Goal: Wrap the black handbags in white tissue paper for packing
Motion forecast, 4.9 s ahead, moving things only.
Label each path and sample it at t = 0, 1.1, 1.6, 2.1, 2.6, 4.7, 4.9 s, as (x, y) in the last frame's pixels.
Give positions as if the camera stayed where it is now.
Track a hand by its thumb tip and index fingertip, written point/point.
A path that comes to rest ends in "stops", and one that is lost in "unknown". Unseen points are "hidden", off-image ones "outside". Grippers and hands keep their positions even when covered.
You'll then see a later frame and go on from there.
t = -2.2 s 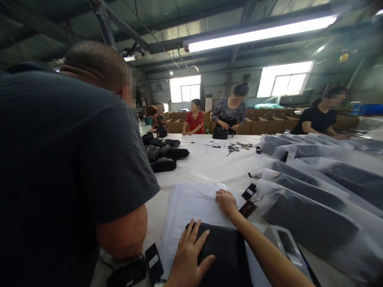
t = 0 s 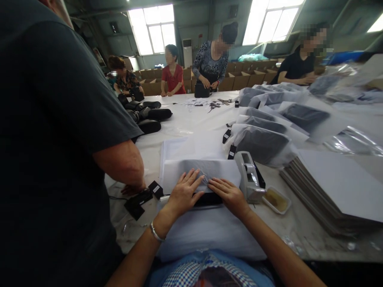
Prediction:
white tissue paper sheet: (202, 175) (206, 187) (203, 190) (204, 184) stops
left hand: (203, 192)/(204, 177) (203, 206)/(204, 194) (199, 207)/(200, 198) (192, 195)/(199, 194) (195, 187)/(192, 187) (197, 188)/(207, 180) (197, 188)/(207, 180)
right hand: (221, 190)/(208, 186) (223, 228)/(220, 229) (221, 193)/(220, 197) (225, 199)/(215, 196) (218, 184)/(216, 184) (259, 183)/(258, 184) (266, 195)/(265, 193)

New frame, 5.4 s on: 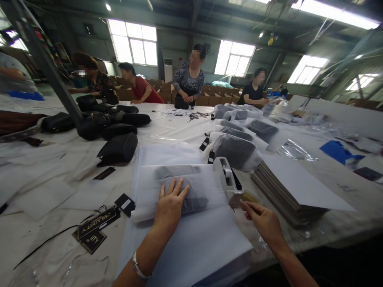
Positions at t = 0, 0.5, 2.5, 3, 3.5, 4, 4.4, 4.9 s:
black handbag: (182, 190) (182, 189) (184, 180) (183, 180) (182, 190) stops
white tissue paper sheet: (181, 191) (179, 190) (184, 180) (183, 180) (182, 190) stops
piece of clear tape: (241, 200) (201, 184) hidden hidden hidden (169, 176) (167, 170) (186, 176)
left hand: (179, 196)/(188, 186) (177, 196)/(189, 186) (187, 191)/(189, 188) (184, 193)/(190, 186) (175, 192)/(183, 178) (167, 189)/(159, 168) (167, 190)/(159, 169) (167, 186)/(169, 173)
right hand: (243, 204)/(243, 204) (200, 182)/(202, 184) unknown

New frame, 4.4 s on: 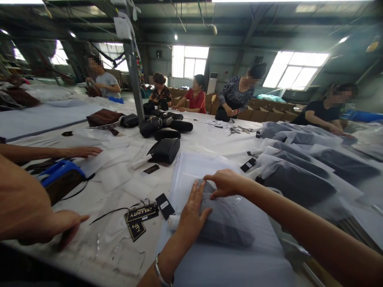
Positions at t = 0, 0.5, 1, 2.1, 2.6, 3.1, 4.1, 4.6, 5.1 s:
black handbag: (223, 219) (222, 216) (221, 212) hidden (206, 195) (210, 190) (223, 176) (245, 161) (273, 156)
white tissue paper sheet: (223, 219) (222, 216) (221, 212) hidden (206, 194) (209, 190) (221, 176) (243, 161) (273, 156)
piece of clear tape: (204, 183) (223, 196) (223, 196) (223, 196) (223, 196) (223, 196) hidden hidden hidden
tissue-wrapped black handbag: (297, 183) (297, 183) (297, 183) (297, 171) (280, 153) (291, 139) stops
left hand: (207, 207)/(204, 183) (208, 203)/(212, 190) (216, 216)/(220, 201) unknown
right hand: (212, 199)/(206, 181) (236, 213)/(231, 198) (229, 233)/(225, 212) (275, 178)/(280, 186) (266, 162)/(269, 162) (252, 157)/(249, 157) (228, 181)/(221, 166) (250, 162)/(247, 153) (274, 165)/(273, 162)

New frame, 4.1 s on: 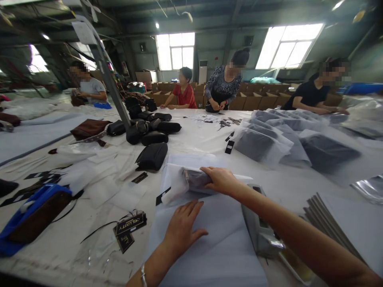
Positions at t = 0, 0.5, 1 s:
black handbag: (202, 181) (226, 162) (255, 152)
white tissue paper sheet: (200, 181) (224, 162) (255, 152)
left hand: (204, 229)/(203, 204) (191, 228)/(201, 221) (199, 252)/(205, 226)
right hand: (207, 185)/(201, 170) (230, 162)/(227, 153) (256, 160)/(255, 157)

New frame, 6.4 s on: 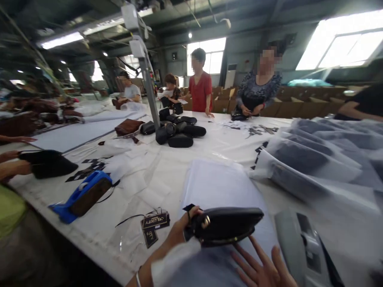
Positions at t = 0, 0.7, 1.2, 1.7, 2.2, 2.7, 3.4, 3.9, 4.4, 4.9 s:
black handbag: (226, 225) (218, 264) (224, 255) (227, 226) (228, 229) (230, 228) (227, 229) (227, 223) (227, 216) (229, 235)
white tissue paper sheet: (224, 199) (224, 199) (224, 199) (224, 199) (224, 199) (224, 199) (224, 199) (216, 181) (217, 178) (232, 192)
left hand: (201, 243)/(199, 209) (159, 243)/(163, 248) outside/(186, 235) (180, 233)/(190, 219) (177, 237)/(182, 217) (213, 251)/(225, 233) (207, 257)/(221, 233) unknown
right hand: (272, 243)/(240, 234) (250, 272)/(249, 249) (256, 263)/(252, 244) (255, 232)/(249, 220) (283, 268)/(279, 251) outside (251, 196)/(252, 197) (229, 173)/(227, 169) (235, 174)/(232, 173) (242, 216)/(237, 210)

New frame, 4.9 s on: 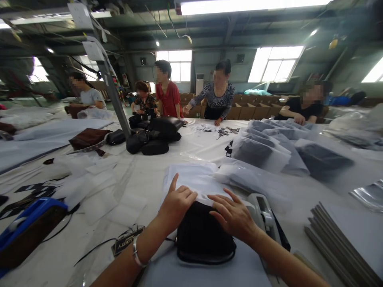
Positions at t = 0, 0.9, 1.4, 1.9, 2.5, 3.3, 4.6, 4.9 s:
white tissue paper sheet: (200, 190) (212, 224) (212, 234) (216, 248) (210, 237) (208, 223) (205, 221) (208, 226)
left hand: (193, 199)/(198, 196) (202, 250)/(207, 230) (201, 259)/(205, 236) (205, 254)/(205, 235) (198, 233)/(199, 235) (192, 224)/(196, 223) (204, 226)/(209, 222) (205, 230)/(211, 220)
right hand: (215, 210)/(211, 206) (227, 246)/(215, 241) outside outside (219, 245)/(219, 227) (220, 221)/(218, 222) (221, 211)/(223, 215) (252, 216)/(250, 207)

